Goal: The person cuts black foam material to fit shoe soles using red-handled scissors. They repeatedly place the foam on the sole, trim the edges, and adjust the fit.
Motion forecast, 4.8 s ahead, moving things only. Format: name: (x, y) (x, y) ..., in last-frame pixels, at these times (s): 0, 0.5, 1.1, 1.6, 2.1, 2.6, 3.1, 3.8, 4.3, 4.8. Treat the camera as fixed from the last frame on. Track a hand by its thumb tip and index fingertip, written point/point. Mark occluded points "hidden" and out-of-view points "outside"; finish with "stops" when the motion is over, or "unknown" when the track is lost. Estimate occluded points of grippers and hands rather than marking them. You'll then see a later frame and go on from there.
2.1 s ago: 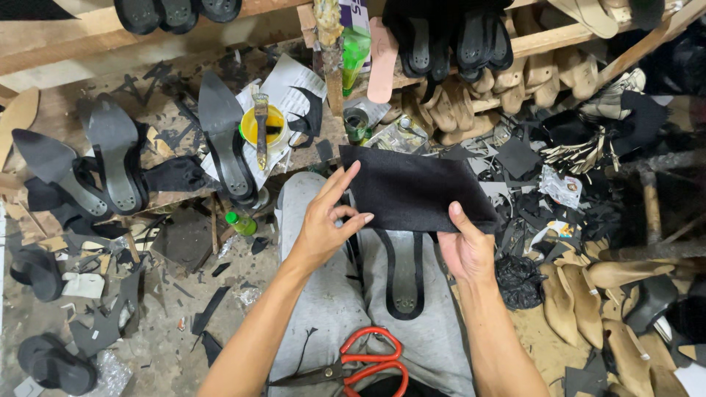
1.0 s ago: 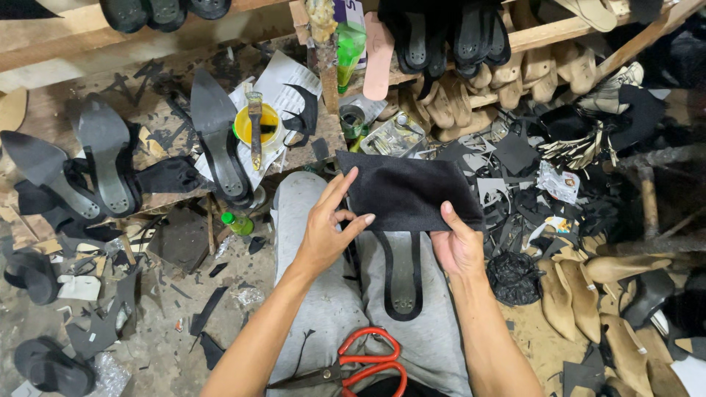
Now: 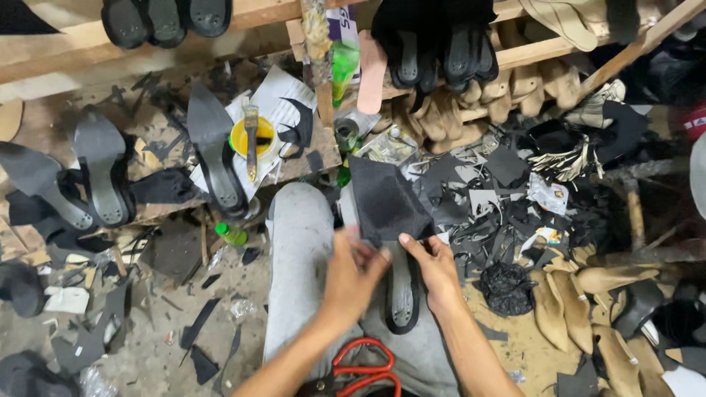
black foam sheet: (388, 201) (390, 201) (406, 198) (352, 212) (365, 196) (349, 188) (345, 182) (354, 181) (362, 183) (364, 185)
pointed black and grey shoe sole: (402, 270) (387, 264) (387, 267) (382, 273) (364, 262) (323, 253) (314, 250) (316, 250) (307, 251) (295, 255)
red-handled scissors: (351, 375) (351, 375) (351, 375) (351, 375) (345, 366) (407, 312) (375, 292) (374, 247) (371, 214) (354, 200)
left hand: (386, 254)/(362, 230) (386, 281)/(379, 269) (386, 276)/(381, 266) (379, 284)/(360, 250) (357, 218)/(350, 201) (313, 210)/(307, 191) (302, 207)/(296, 188) (309, 207)/(305, 189) (307, 208)/(307, 193) (301, 215)/(303, 197)
right hand: (405, 241)/(411, 241) (414, 182)/(451, 136) (318, 181)/(327, 124) (343, 176)/(356, 129) (366, 370)/(359, 355) (404, 330)/(407, 352) (387, 291)/(361, 326) (384, 255)/(366, 290) (376, 224)/(360, 261) (364, 209)/(353, 248)

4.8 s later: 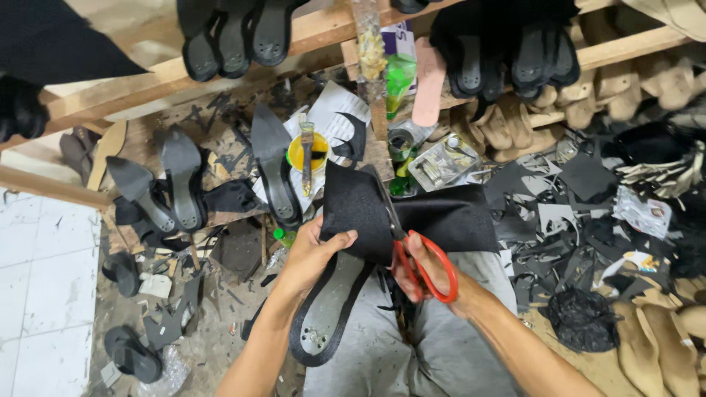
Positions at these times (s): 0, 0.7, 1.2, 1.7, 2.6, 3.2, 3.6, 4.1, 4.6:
black foam sheet: (417, 216) (444, 220) stops
pointed black and grey shoe sole: (344, 276) (286, 253) (280, 217) (291, 211) (303, 219) (361, 291) (375, 297) (357, 286) (348, 290)
red-handled scissors: (404, 240) (420, 265) (403, 286) (412, 289) (403, 284) (418, 284) (426, 298) (413, 323) (424, 324)
left hand: (352, 235)/(355, 216) (298, 255)/(313, 239) (333, 231)/(324, 211) (334, 242)/(317, 215) (340, 262)/(328, 230) (349, 280)/(351, 260) (358, 279)/(359, 235) (342, 274)/(344, 236) (334, 281)/(334, 239)
right hand: (416, 235)/(403, 273) (437, 265)/(422, 296) (413, 298)/(396, 309) (405, 304)/(403, 302) (400, 296)/(390, 287) (403, 311)/(398, 304) (394, 322)/(403, 322) (435, 351)/(399, 317) (437, 346)/(421, 338)

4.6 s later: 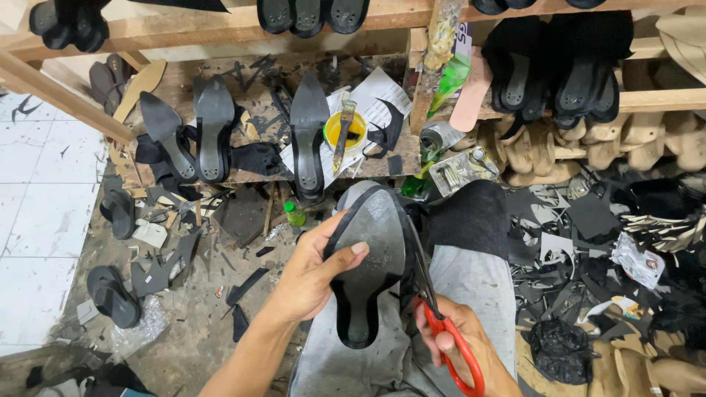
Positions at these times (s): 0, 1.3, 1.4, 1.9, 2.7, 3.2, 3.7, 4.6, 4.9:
pointed black and grey shoe sole: (366, 265) (374, 287) (371, 283) (370, 241) (349, 219) (357, 226) (366, 232) (359, 295) (411, 286)
red-handled scissors: (434, 311) (443, 302) (447, 302) (451, 315) (433, 319) (431, 308) (430, 301) (409, 384) (388, 391)
left hand: (361, 250)/(367, 212) (380, 286)/(397, 267) (379, 281)/(398, 260) (421, 314)/(419, 310) (378, 260)/(373, 238) (390, 277)/(388, 255) (391, 289)/(387, 278) (342, 261)/(362, 237) (364, 233)/(368, 205)
right hand: (445, 332)/(421, 327) (455, 329)/(427, 318) (458, 330)/(435, 322) (467, 341)/(448, 347) (446, 342)/(424, 340) (441, 335)/(417, 324) (443, 326)/(418, 324) (409, 347)/(398, 333) (420, 270)/(419, 252)

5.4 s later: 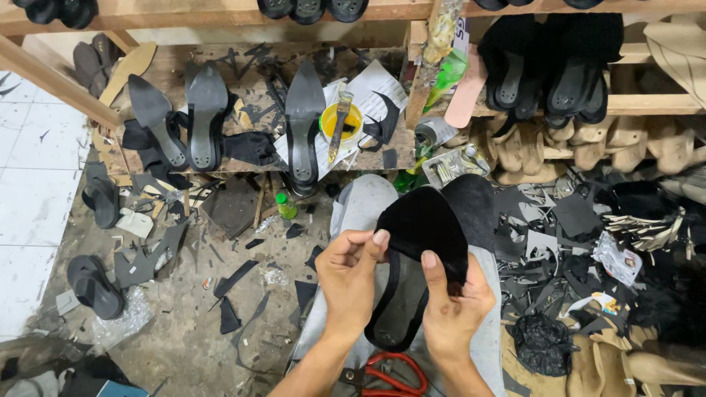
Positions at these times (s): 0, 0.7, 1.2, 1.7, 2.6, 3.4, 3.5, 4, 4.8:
pointed black and grey shoe sole: (410, 265) (408, 267) (407, 268) (394, 253) (360, 258) (363, 262) (365, 265) (369, 266) (411, 266)
left hand: (381, 238)/(382, 241) (397, 242)/(401, 236) (383, 237)/(385, 249) (395, 267)/(393, 246) (365, 247)/(361, 225) (370, 249)/(368, 258) (374, 254)/(371, 262) (377, 264)/(377, 262) (368, 243)/(374, 247)
right hand: (431, 260)/(435, 250) (413, 250)/(416, 239) (423, 251)/(419, 234) (407, 249)/(420, 222) (350, 219)/(355, 216) (404, 253)/(400, 252) (401, 256)/(398, 256) (420, 247)/(380, 214) (419, 225)/(415, 220)

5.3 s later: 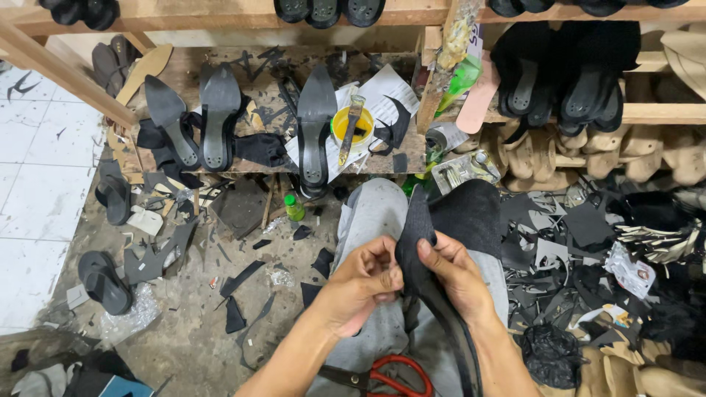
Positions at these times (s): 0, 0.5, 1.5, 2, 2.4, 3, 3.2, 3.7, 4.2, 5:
pointed black and grey shoe sole: (426, 287) (427, 289) (392, 250) (392, 258) (442, 265) (458, 294) (450, 303) (394, 236) (334, 187) (262, 168)
left hand: (405, 270)/(395, 262) (396, 256)/(400, 250) (398, 265)/(389, 246) (381, 239)/(378, 260) (442, 294)/(446, 278) (466, 307)/(471, 305) (468, 304)/(472, 303) (404, 258)/(408, 246) (347, 211)/(348, 186) (275, 184)/(270, 173)
right hand: (423, 244)/(407, 246) (424, 248)/(412, 245) (430, 237)/(423, 232) (405, 250)/(412, 254) (510, 220)/(521, 207) (465, 182)/(523, 134) (443, 206)/(479, 160) (454, 239)/(473, 201) (446, 238)/(473, 200) (439, 213)/(467, 180)

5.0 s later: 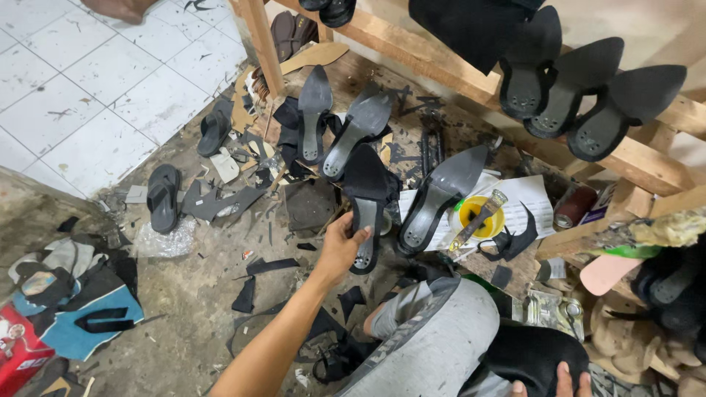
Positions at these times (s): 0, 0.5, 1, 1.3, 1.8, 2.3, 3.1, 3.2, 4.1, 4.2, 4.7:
black foam sheet: (534, 355) (534, 355) (534, 355) (534, 355) (534, 355) (534, 355) (534, 355) (534, 355) (504, 369) (508, 371) (531, 386)
pointed black and grey shoe sole: (367, 207) (369, 207) (378, 211) (391, 223) (400, 238) (365, 222) (444, 239) (476, 265) outside stops
left hand: (371, 229)/(372, 215) (368, 228)/(367, 213) (378, 238)/(380, 220) (384, 246)/(397, 232) (380, 260)/(393, 249) (372, 259)/(342, 229) (420, 283)/(427, 254) (449, 319)/(460, 283) (482, 337)/(478, 316) (482, 344)/(486, 317) (500, 382)/(516, 325)
right hand: (518, 364)/(571, 353) (514, 359)/(566, 345) (515, 368)/(561, 356) (510, 373)/(532, 366) (514, 381)/(562, 367) (515, 383)/(561, 370) (522, 396)/(566, 383) outside (673, 385)/(662, 371) outside/(591, 393) outside

